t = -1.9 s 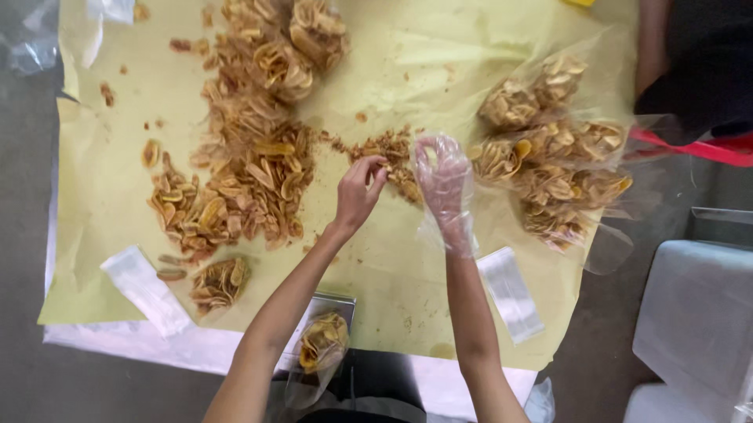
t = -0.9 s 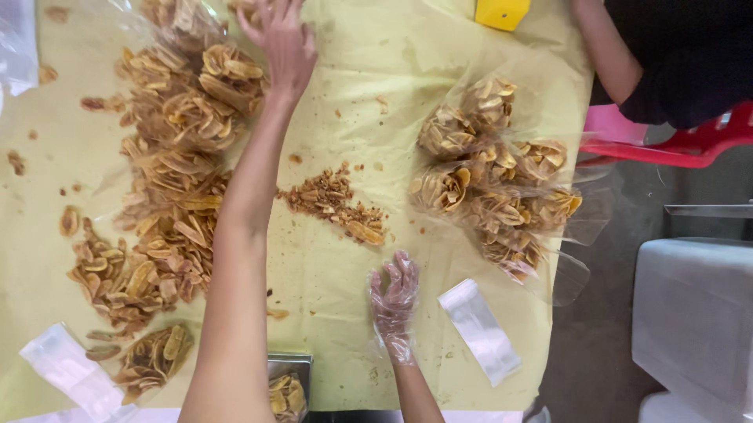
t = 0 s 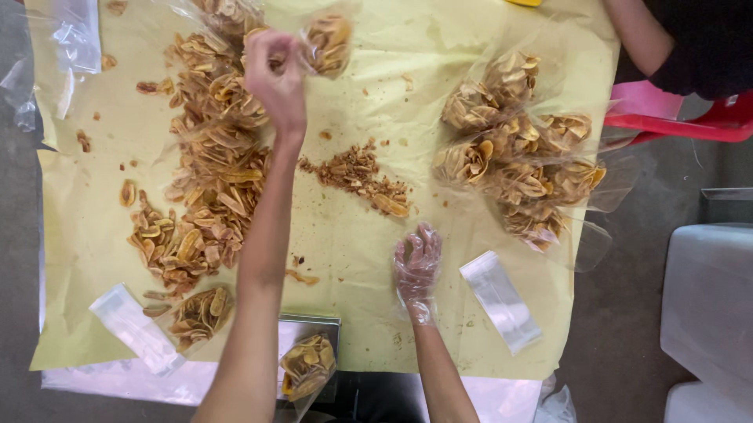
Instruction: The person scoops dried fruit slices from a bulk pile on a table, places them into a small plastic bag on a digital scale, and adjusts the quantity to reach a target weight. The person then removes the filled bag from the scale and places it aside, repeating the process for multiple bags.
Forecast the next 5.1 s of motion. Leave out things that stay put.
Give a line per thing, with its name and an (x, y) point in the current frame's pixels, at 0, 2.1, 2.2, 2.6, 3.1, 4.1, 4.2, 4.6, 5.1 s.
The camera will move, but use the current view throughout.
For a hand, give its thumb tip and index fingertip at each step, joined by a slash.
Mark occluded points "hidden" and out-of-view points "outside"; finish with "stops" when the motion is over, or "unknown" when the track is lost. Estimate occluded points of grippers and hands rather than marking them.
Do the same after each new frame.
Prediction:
clear bag of dried fruit slices: (327, 43) (317, 113) stops
left hand: (294, 39)/(294, 39) (319, 80)/(286, 81) (300, 99)/(272, 96) (209, 370)/(207, 367) (204, 386)/(198, 376) (189, 367)/(198, 362) (188, 363)/(196, 357) (178, 364)/(183, 354) (164, 416)/(170, 404)
right hand: (400, 242)/(410, 236) (399, 236)/(408, 233) (399, 235)/(408, 232) (393, 237)/(405, 228) (412, 374)/(417, 366) outside (317, 421)/(324, 418) (225, 273)/(243, 242) (251, 226)/(265, 210)

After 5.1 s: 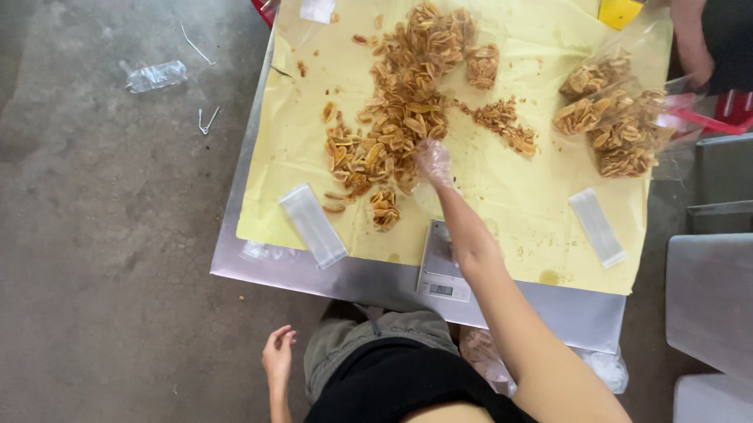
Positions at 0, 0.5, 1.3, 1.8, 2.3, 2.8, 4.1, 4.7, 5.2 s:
clear bag of dried fruit slices: (472, 248) (472, 248) (472, 248) (472, 248) (472, 248) (472, 248) (472, 248) (608, 141) (578, 147)
handful of dried fruit slices: (426, 150) (502, 216) (524, 252) (522, 249) (517, 241) hidden hidden hidden hidden
left hand: (289, 330)/(289, 323) (298, 327)/(300, 328) (312, 328)/(307, 323) (309, 317)/(309, 313) (310, 317)/(310, 312) (310, 317)/(309, 313) (313, 309)/(314, 306) (360, 328)/(354, 323) (374, 350)/(364, 348)
right hand: (412, 153)/(422, 143) (496, 217)/(498, 209) (510, 247)/(514, 242) (509, 245)/(515, 239) (506, 240)/(510, 233) (506, 275)/(506, 271) (479, 219)/(518, 196) (641, 135)/(639, 138) (587, 155)/(589, 163)

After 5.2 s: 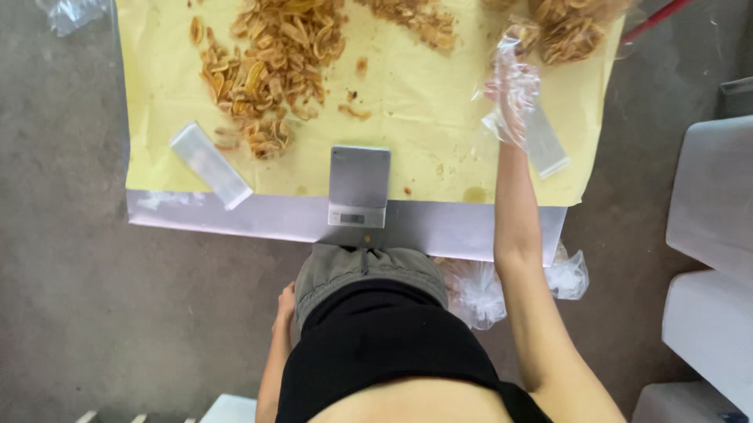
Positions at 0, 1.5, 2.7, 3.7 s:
left hand: (309, 278)/(304, 276) (301, 256)/(301, 250) (257, 162)/(255, 127) (322, 61)/(332, 24)
right hand: (501, 42)/(510, 53) (404, 187)/(407, 183) (366, 233)/(371, 234) (391, 306)/(412, 304)

